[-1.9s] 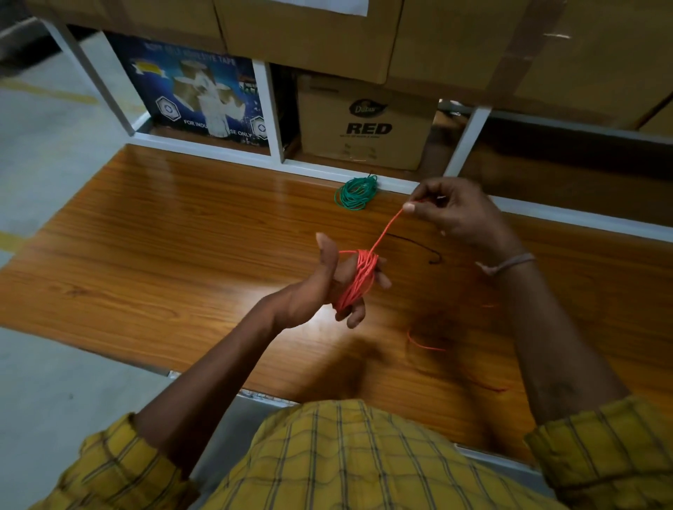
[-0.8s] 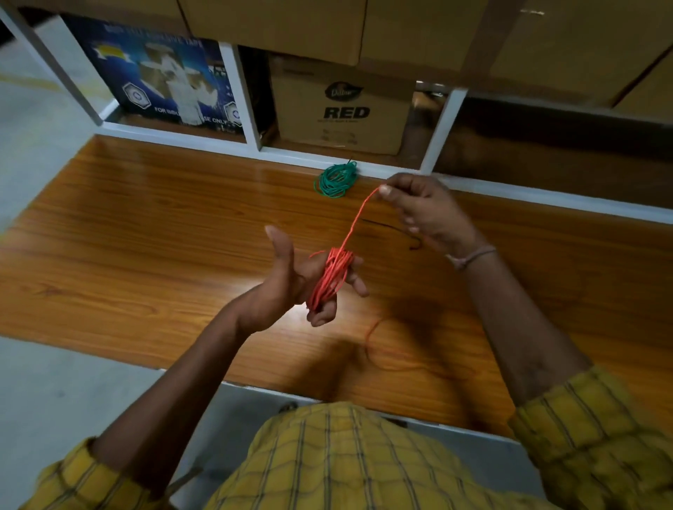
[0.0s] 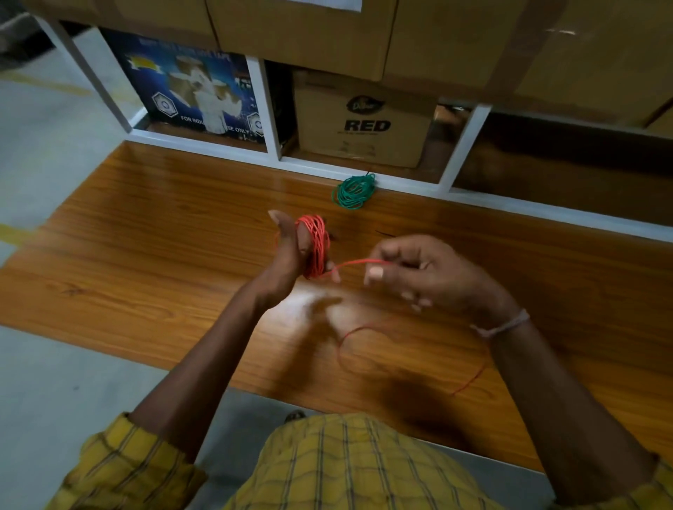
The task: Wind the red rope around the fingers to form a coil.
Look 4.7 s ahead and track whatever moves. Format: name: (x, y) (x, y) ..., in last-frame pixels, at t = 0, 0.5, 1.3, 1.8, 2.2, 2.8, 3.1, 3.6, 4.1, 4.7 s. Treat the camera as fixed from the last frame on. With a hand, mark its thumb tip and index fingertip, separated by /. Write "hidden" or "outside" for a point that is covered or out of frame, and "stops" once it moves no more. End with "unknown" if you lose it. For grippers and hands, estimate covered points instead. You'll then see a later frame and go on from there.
red rope: (316, 246) (333, 259) (315, 263) (291, 219) (297, 243) (320, 253) (309, 225) (311, 261) (304, 229) (296, 236)
left hand: (292, 208)/(347, 237) (263, 207)/(370, 242) (283, 219)/(347, 255) (208, 177)/(318, 193) (261, 204)/(334, 234) (234, 188)/(362, 241) (224, 186)/(334, 195) (282, 222)/(343, 267) (206, 190)/(332, 215) (276, 209)/(337, 231)
right hand: (371, 269)/(371, 280) (361, 242)/(365, 263) (367, 203)/(363, 215) (311, 287)/(311, 306) (345, 255)/(347, 266) (357, 237)/(355, 249) (333, 295)/(320, 294) (358, 236)/(353, 242) (341, 265)/(334, 274) (328, 269)/(334, 282)

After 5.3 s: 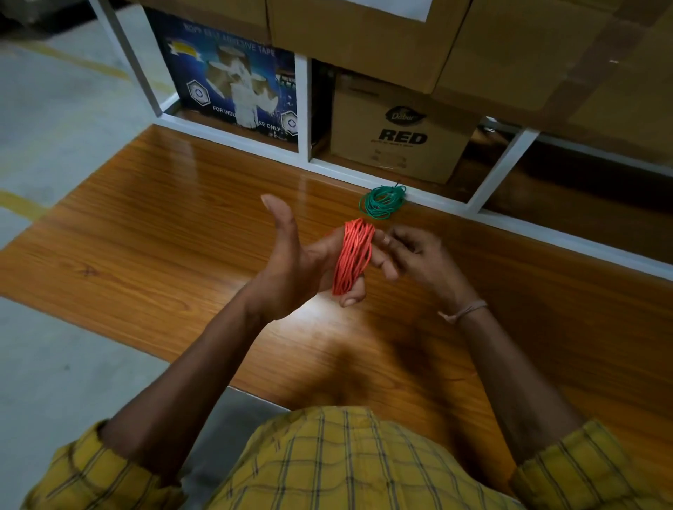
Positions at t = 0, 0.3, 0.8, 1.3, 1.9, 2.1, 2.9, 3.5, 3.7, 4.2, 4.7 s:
red rope: (353, 256) (335, 217) (329, 250) (336, 246) (309, 224) (316, 242) (318, 233) (348, 228) (361, 233) (391, 237) (393, 253)
left hand: (288, 200)/(390, 242) (261, 178)/(366, 194) (321, 217)/(348, 264) (265, 185)/(371, 234) (292, 197)/(345, 213) (307, 214)/(341, 260) (279, 186)/(316, 232) (334, 194)/(335, 207) (345, 198)/(343, 213) (377, 202)/(376, 219) (383, 220)/(385, 237)
right hand: (384, 239)/(382, 253) (352, 295)/(348, 295) (377, 278)/(370, 284) (365, 244)/(356, 255) (343, 274)/(347, 283) (358, 253)/(360, 255) (354, 231)/(353, 226) (363, 231)/(370, 218) (374, 237)/(383, 224) (408, 245)/(416, 231) (412, 260)/(420, 246)

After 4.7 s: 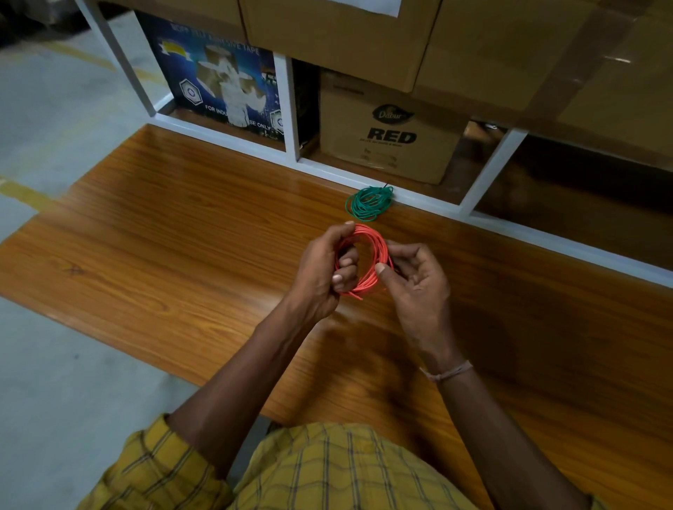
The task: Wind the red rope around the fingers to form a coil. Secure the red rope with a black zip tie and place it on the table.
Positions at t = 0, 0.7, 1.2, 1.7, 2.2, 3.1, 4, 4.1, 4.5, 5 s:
red rope: (362, 260) (366, 257) (360, 269) (349, 279) (338, 286) (322, 265) (319, 258) (318, 257) (323, 260) (329, 263)
black zip tie: hidden hidden hidden (413, 256) (424, 233) (396, 227) (336, 263) (334, 263) (333, 254) (333, 235)
left hand: (352, 226)/(353, 243) (349, 222)/(349, 248) (351, 240)/(341, 251) (350, 247)/(341, 258) (343, 250)/(334, 263) (312, 232)/(302, 240) (313, 221)/(307, 228) (313, 220)/(307, 228) (320, 223)/(315, 230) (323, 226)/(322, 234)
right hand: (380, 268)/(389, 253) (386, 257)/(390, 245) (391, 256)/(383, 252) (422, 264)/(415, 259) (427, 239)/(414, 234) (389, 226)/(365, 236) (351, 260)/(344, 255) (349, 263)/(342, 256) (346, 255)/(341, 249) (345, 251)/(344, 252)

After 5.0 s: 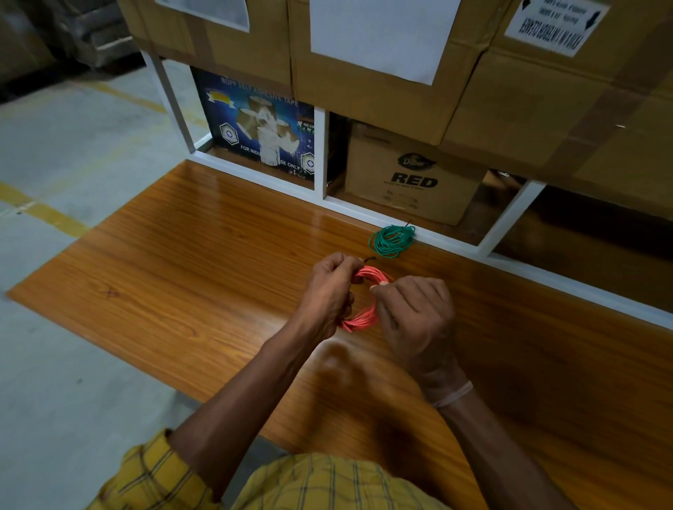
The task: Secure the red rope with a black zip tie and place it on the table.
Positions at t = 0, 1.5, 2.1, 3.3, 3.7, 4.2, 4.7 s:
red rope: (364, 298) (383, 295) (384, 287) (386, 282) (385, 284) (378, 292) (368, 302)
black zip tie: (370, 271) (418, 272) (416, 292) (413, 286) (411, 291) (413, 293) (404, 292)
left hand: (358, 262)/(359, 270) (387, 259)/(389, 261) (385, 248)/(389, 250) (387, 243)/(395, 242) (388, 246)/(392, 246) (390, 262)/(395, 259) (388, 271)/(393, 273)
right hand: (382, 287)/(380, 288) (426, 245)/(424, 243) (418, 258)/(413, 270) (421, 256)/(418, 264) (419, 253)/(417, 261) (433, 239)/(427, 237) (411, 259)/(413, 261)

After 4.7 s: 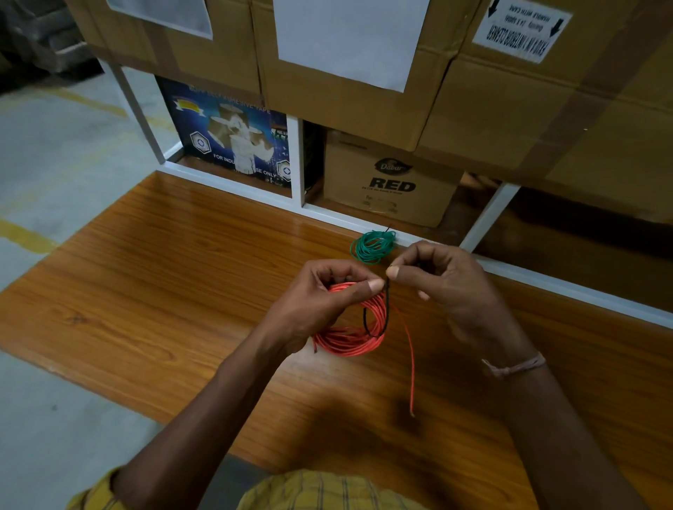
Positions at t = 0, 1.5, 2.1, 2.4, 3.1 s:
red rope: (350, 319) (367, 338) (390, 304) (419, 270) (438, 275)
black zip tie: (386, 307) (398, 270) (399, 263) (439, 251) (479, 276)
green rope coil: (373, 246) (373, 246) (373, 246) (384, 239) (386, 266)
left hand: (369, 286)/(374, 287) (383, 305)/(378, 311) (393, 275)/(392, 282) (385, 250)/(377, 233) (395, 306)/(399, 267)
right hand: (390, 274)/(393, 275) (397, 261)/(392, 260) (403, 293)/(401, 290) (432, 268)/(433, 265) (418, 309)/(433, 274)

